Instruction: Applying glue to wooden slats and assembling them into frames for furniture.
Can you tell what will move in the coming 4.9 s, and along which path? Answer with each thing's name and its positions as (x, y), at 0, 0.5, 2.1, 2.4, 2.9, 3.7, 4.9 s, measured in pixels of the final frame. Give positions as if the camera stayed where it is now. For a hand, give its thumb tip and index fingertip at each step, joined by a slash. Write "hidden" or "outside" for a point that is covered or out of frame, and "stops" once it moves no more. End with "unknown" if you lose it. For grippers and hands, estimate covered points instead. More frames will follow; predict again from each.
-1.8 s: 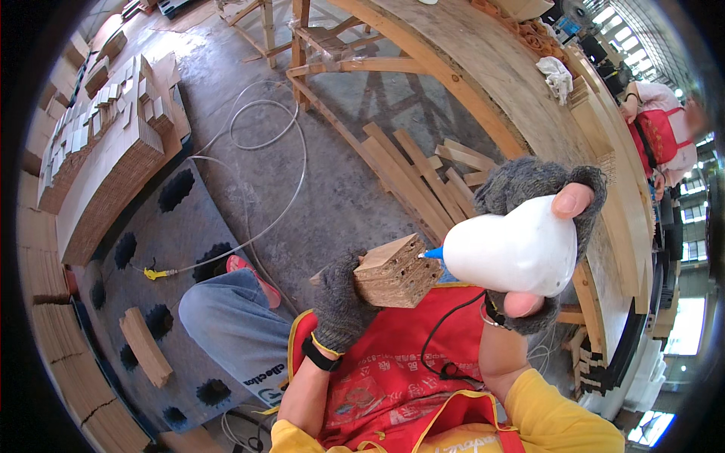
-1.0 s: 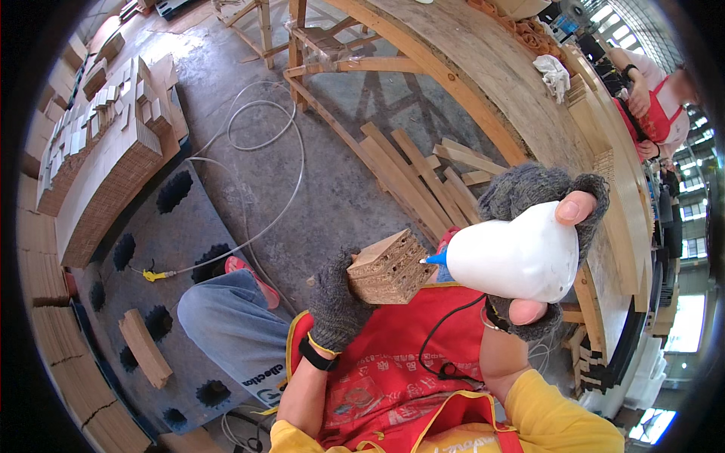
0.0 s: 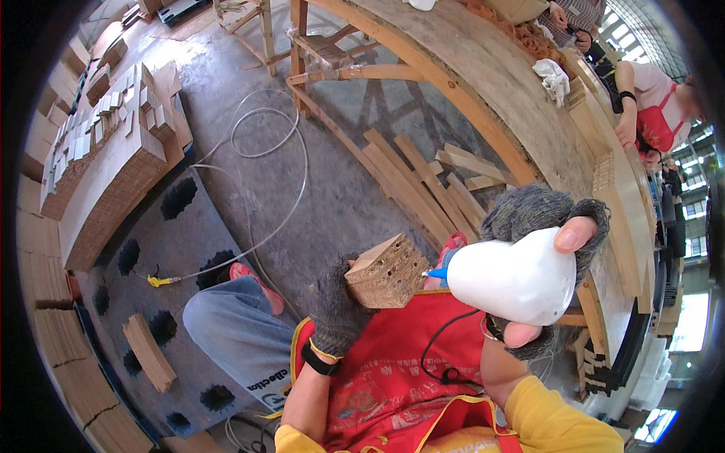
bundle of drilled wooden slats: (382, 274) (369, 270) (357, 291) (358, 288) (356, 279) (356, 278) (355, 271)
white glue bottle with blue nozzle: (510, 276) (527, 260) (550, 273) (551, 273) (536, 296) (523, 284) (532, 281)
left hand: (367, 282)/(358, 271) (366, 287)/(346, 260) (298, 265)/(326, 257) (298, 262)/(324, 255) (295, 262)/(323, 253) (291, 260)/(321, 251) (290, 260)/(316, 252)
right hand: (453, 311)/(528, 246) (509, 319)/(541, 214) (582, 312)/(591, 223) (579, 317)/(592, 219) (560, 370)/(601, 267) (550, 285)/(517, 234) (538, 353)/(577, 259)

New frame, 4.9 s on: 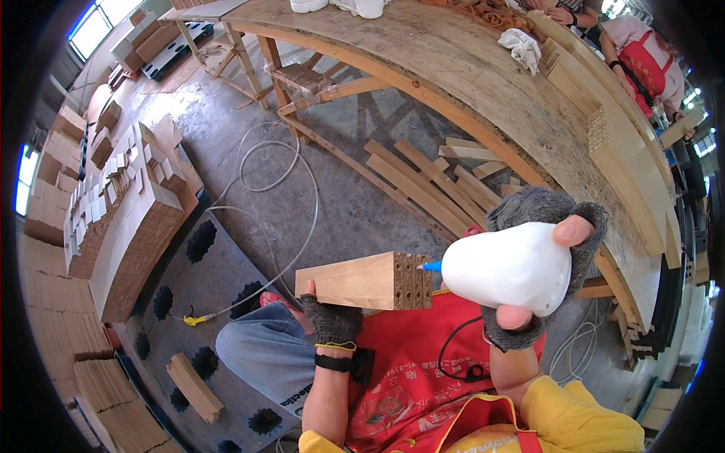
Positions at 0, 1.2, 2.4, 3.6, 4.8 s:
white glue bottle with blue nozzle: (506, 267) (508, 260) (497, 289) (505, 279) (505, 278)
right hand: (525, 341)/(554, 235) (505, 312)/(553, 207) (566, 239)/(480, 271) (581, 267)/(532, 246) (547, 311)/(538, 227)

